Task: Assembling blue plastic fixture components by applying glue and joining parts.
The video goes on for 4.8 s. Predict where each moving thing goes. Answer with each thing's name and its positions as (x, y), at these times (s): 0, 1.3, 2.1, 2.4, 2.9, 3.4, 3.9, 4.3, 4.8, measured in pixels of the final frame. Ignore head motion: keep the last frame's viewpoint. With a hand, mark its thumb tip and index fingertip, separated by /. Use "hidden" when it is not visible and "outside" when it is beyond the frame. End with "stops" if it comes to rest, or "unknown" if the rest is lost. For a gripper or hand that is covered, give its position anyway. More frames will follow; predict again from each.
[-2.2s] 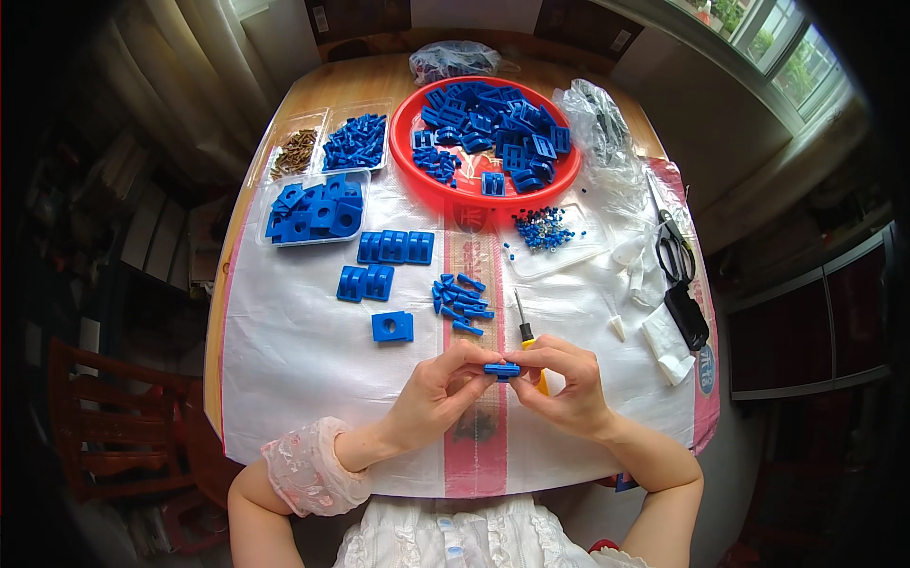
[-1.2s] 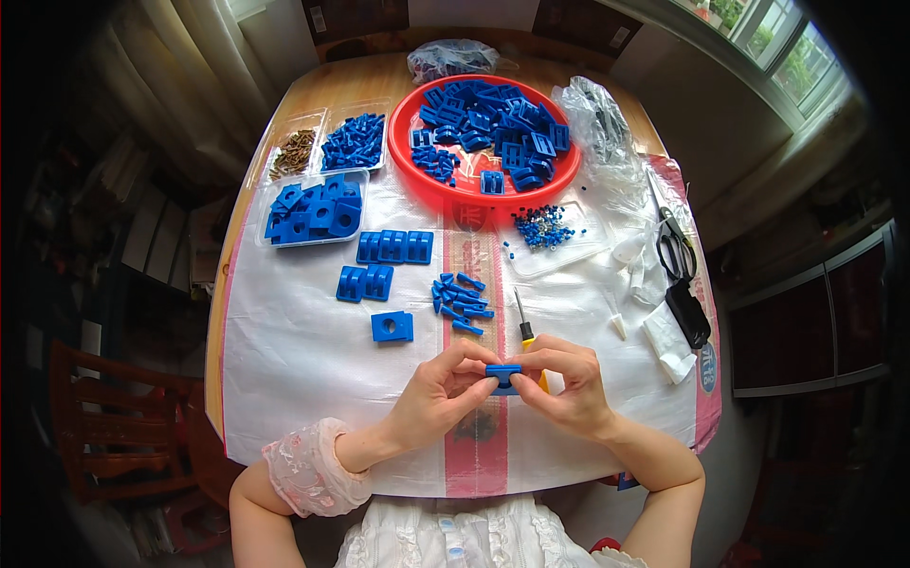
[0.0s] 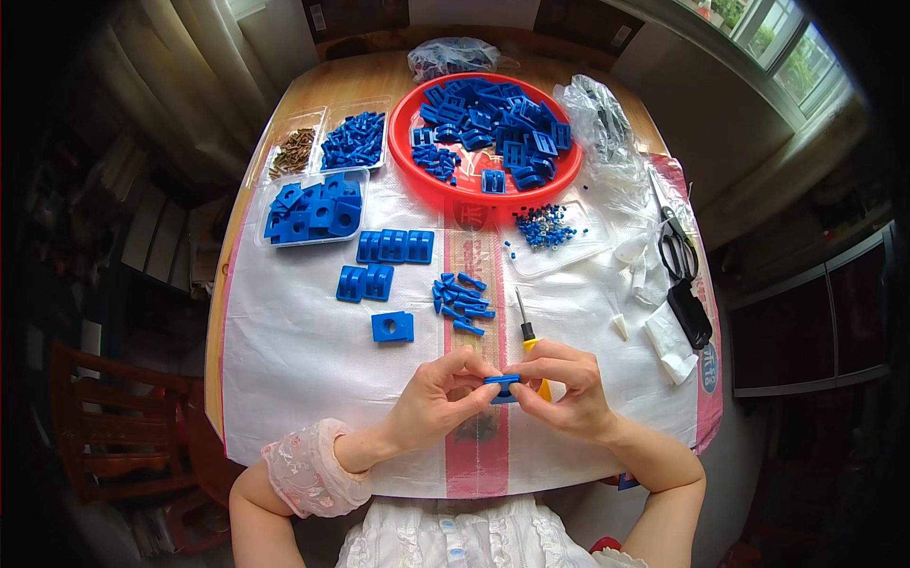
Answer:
left hand: (493, 390)/(491, 381) (495, 391)/(490, 385) (495, 385)/(492, 364) (493, 389)/(492, 368) (491, 384)/(497, 368) (486, 379)/(492, 363) (492, 388)/(501, 351) (493, 392)/(513, 354) (493, 389)/(503, 357)

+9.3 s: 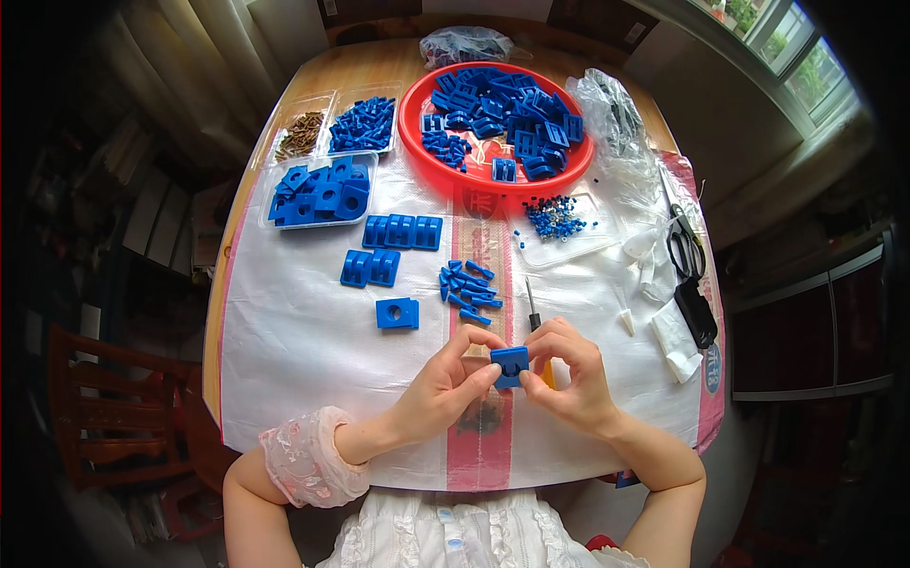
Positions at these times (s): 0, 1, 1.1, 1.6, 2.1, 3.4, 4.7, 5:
left hand: (495, 367)/(500, 349) (500, 379)/(514, 363) (500, 380)/(514, 365) (500, 380)/(512, 365) (505, 386)/(511, 358) (499, 394)/(512, 357) (499, 379)/(520, 346) (498, 381)/(519, 350)

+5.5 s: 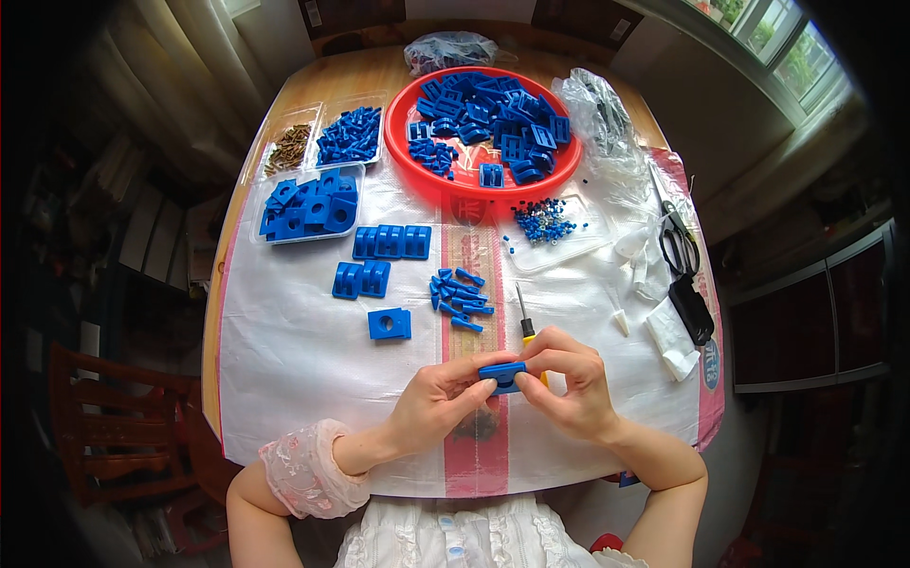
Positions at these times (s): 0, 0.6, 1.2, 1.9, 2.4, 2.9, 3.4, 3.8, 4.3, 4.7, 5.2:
blue plastic plate-and-bracket assembly: (502, 375) (503, 376) (504, 377) (504, 379) (511, 385) (312, 319) (290, 285) stops
left hand: (492, 387)/(511, 358) (491, 388)/(509, 357) (496, 391)/(508, 348) (503, 398)/(496, 361) (509, 405)/(503, 365) (340, 334)/(319, 306) (318, 299)/(285, 284) (314, 305)/(281, 280) (341, 339)/(323, 323) (385, 341)/(380, 309) (394, 337)/(383, 308)
right hand: (522, 379)/(526, 376) (524, 379)/(524, 375) (522, 377)/(527, 376) (539, 353)/(530, 375) (558, 334)/(537, 359) (550, 341)/(532, 368) (540, 347)/(530, 373) (539, 348)/(528, 373) (539, 347)/(528, 371) (537, 349)/(530, 365) (532, 360)/(551, 340)

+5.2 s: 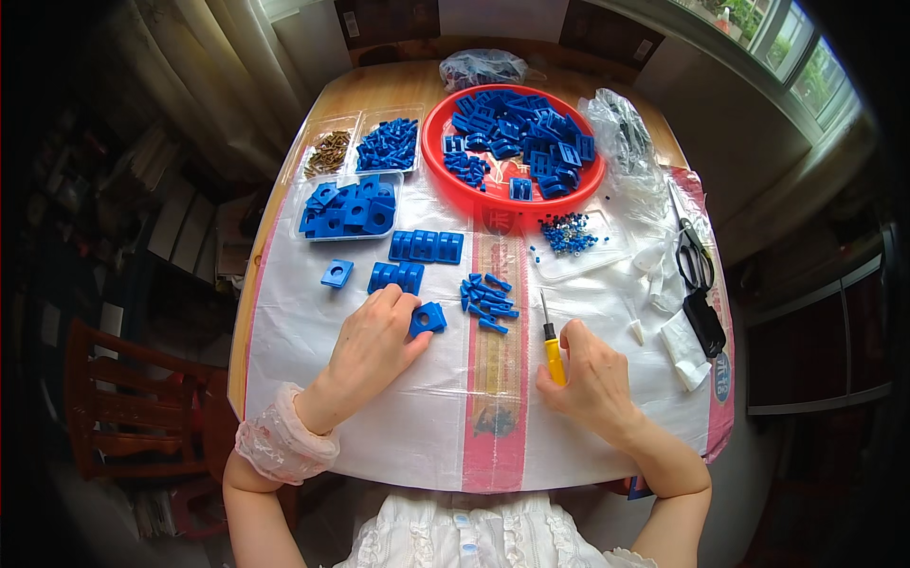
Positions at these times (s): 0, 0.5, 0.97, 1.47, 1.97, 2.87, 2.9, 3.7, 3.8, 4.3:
yellow-handled screwdriver: (552, 345) (617, 298) (624, 329) stops
flat blue plate with round hole: (424, 319) (431, 320) (424, 315) (523, 367) (534, 366) (534, 372) (535, 373) (530, 377) (530, 378) (530, 357)
blue ridged plastic bracket: (409, 278) (409, 278) (409, 278) (409, 278) (409, 278) (409, 278) (409, 278) (411, 283) (412, 290) (471, 365)
left hand: (424, 334)/(415, 307) (435, 333)/(419, 299) (432, 334)/(414, 294) (530, 393)/(505, 349) (547, 393)/(517, 351) (405, 299)/(409, 266) (404, 299)/(410, 265) (406, 304)/(408, 271) (410, 315)/(412, 280) (451, 376)/(464, 342)
right hand: (552, 362)/(570, 344) (614, 339)/(623, 332) (568, 350)/(580, 355) (524, 397)/(538, 347) (532, 394)/(548, 348) (533, 391)/(542, 358) (533, 391)/(542, 358) (533, 393)/(536, 365) (533, 393)/(536, 363) (530, 383)/(531, 333)

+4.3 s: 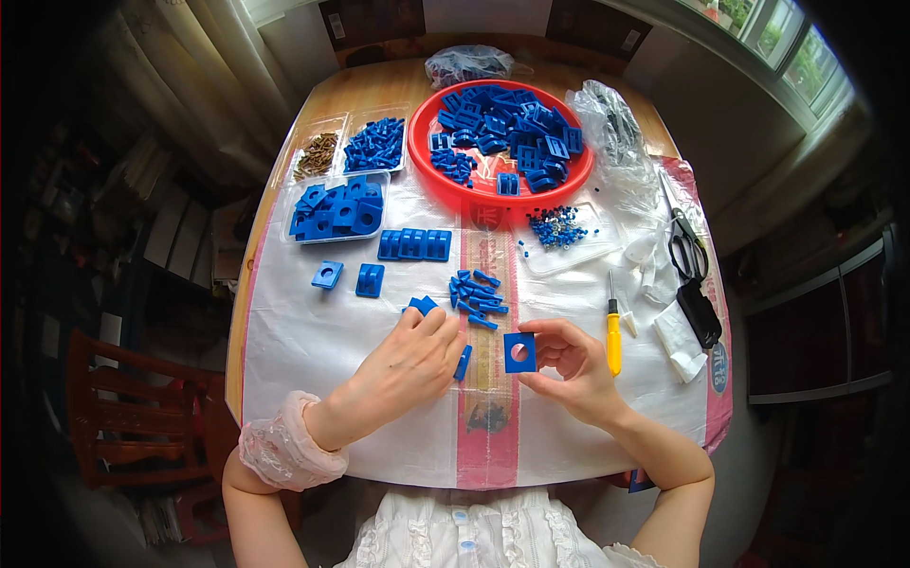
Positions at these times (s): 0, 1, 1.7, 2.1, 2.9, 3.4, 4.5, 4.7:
flat blue plate with round hole: (520, 352) (518, 344) (509, 341) (510, 338) (499, 317) stops
blue ridged plastic bracket: (462, 362) (446, 339) stops
small white glue bottle: (647, 275) (647, 275) (661, 261) (665, 256) (621, 303) (624, 306) (628, 305) (632, 304)
left hand: (443, 373)/(454, 339) (493, 332)/(534, 336) (485, 327)/(527, 335) (485, 324)/(528, 331) (476, 312)/(512, 307) (472, 313)/(513, 312) stops
right hand: (521, 378)/(521, 328) (537, 364)/(546, 294) (642, 269)/(656, 242) (641, 255)/(655, 245) (622, 313)/(613, 301) (624, 313)/(618, 304) (627, 314)/(622, 304) (631, 313)/(626, 303)

